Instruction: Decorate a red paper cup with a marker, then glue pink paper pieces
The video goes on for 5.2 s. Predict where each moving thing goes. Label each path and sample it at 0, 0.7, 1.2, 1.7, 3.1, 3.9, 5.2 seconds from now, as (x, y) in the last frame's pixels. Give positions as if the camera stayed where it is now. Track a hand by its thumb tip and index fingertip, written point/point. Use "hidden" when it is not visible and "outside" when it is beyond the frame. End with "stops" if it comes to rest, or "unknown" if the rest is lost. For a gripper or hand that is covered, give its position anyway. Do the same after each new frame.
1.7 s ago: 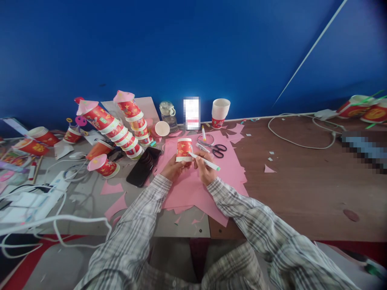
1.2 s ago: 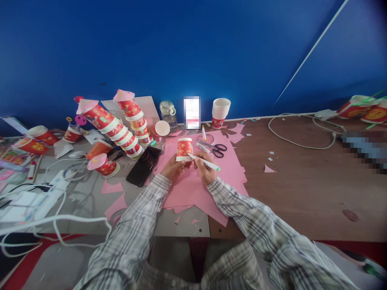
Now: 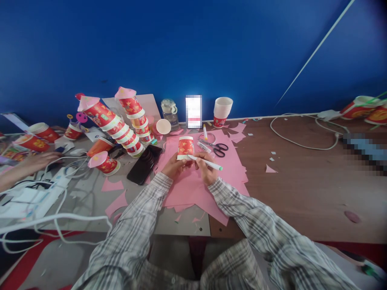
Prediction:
right hand: (199, 158)/(194, 157) (199, 158)/(195, 157) (201, 158)/(196, 158) (199, 160)/(195, 159) (203, 155)/(200, 155) stops

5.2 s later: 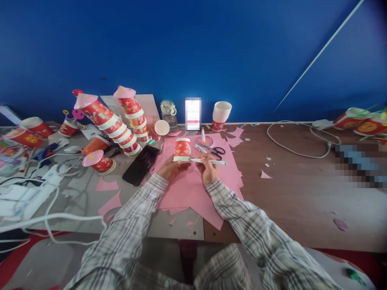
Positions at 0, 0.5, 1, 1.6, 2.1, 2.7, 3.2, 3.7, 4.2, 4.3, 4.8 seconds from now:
short red paper cup: (183, 150) (182, 150) (182, 150) (182, 150) (182, 150) (183, 151) (182, 150) (170, 146) stops
white marker with green end: (209, 161) (210, 161) (209, 162) (209, 161) (207, 163) (209, 160) (207, 158) (198, 160) (193, 162) (193, 162) (196, 161)
left hand: (182, 161)/(184, 155) (182, 161)/(185, 154) (181, 160)/(185, 153) (181, 161)/(184, 153) (182, 161)/(185, 154) (182, 162)/(185, 154) (182, 161)/(185, 153) (171, 153)/(173, 148) stops
right hand: (203, 158)/(199, 160) (203, 156)/(200, 158) (203, 158)/(199, 160) (203, 156)/(201, 160) (199, 159)/(197, 161) (203, 155)/(200, 158) (205, 155)/(202, 148) (192, 165)/(196, 148) (187, 170)/(192, 149) (183, 171)/(192, 149) (187, 164)/(192, 149)

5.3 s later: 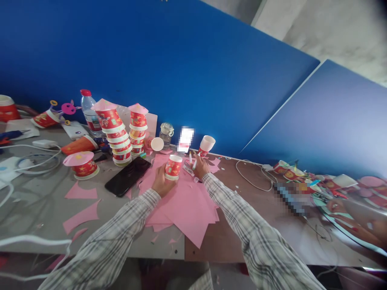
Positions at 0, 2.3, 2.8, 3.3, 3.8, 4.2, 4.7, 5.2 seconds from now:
white marker with green end: (195, 163) hidden (203, 179) (202, 182) (200, 180) (198, 178) stops
pale yellow marker cap: hidden hidden (191, 178) (185, 182) (171, 171) (172, 172) (174, 173) (179, 176)
left hand: (177, 181)/(168, 164) (174, 180)/(166, 162) (181, 190)/(185, 183) (180, 185)/(182, 185) (168, 172)/(167, 169) (170, 171)/(169, 168) (171, 172)/(170, 169) (177, 178)/(177, 175)

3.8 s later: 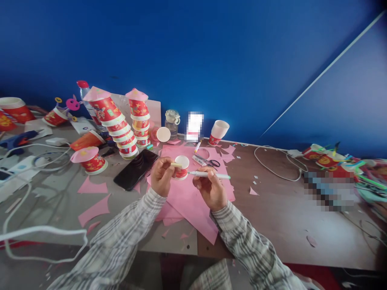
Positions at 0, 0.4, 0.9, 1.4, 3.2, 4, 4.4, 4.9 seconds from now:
white marker with green end: (210, 175) (207, 173) (206, 172) (204, 172) (199, 145) stops
pale yellow marker cap: (176, 164) (178, 165) (180, 166) (186, 170) hidden hidden hidden hidden
left hand: (173, 166)/(172, 162) (174, 165)/(174, 161) (176, 166)/(176, 162) (183, 172)/(184, 168) (185, 175)/(178, 156) stops
right hand: (210, 172)/(201, 171) (207, 171)/(199, 169) (205, 169)/(198, 169) (204, 168)/(196, 167) (205, 141)/(203, 138) (203, 165)/(202, 161) (200, 163)/(201, 159) (199, 163)/(201, 160)

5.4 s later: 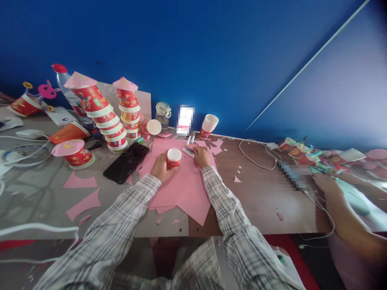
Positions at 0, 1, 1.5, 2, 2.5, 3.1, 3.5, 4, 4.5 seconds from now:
pink paper cone: (165, 135) (165, 135) (166, 135) (168, 134) (159, 138) (178, 149) (207, 178) (200, 184) (199, 180)
left hand: (178, 168)/(170, 151) (179, 169)/(170, 151) (165, 140)/(168, 138) (167, 137)/(169, 134) (163, 145)/(158, 143) (173, 150)/(167, 148) (204, 181)/(198, 181) (196, 182)/(192, 181) (195, 177)/(188, 179)
right hand: (197, 151)/(193, 149) (192, 152)/(191, 154) (193, 151)/(192, 153) (192, 151)/(191, 153) (193, 153)/(191, 154) (200, 152)/(198, 149) (201, 156)/(200, 152) (200, 153)/(198, 151) (189, 159)/(191, 157)

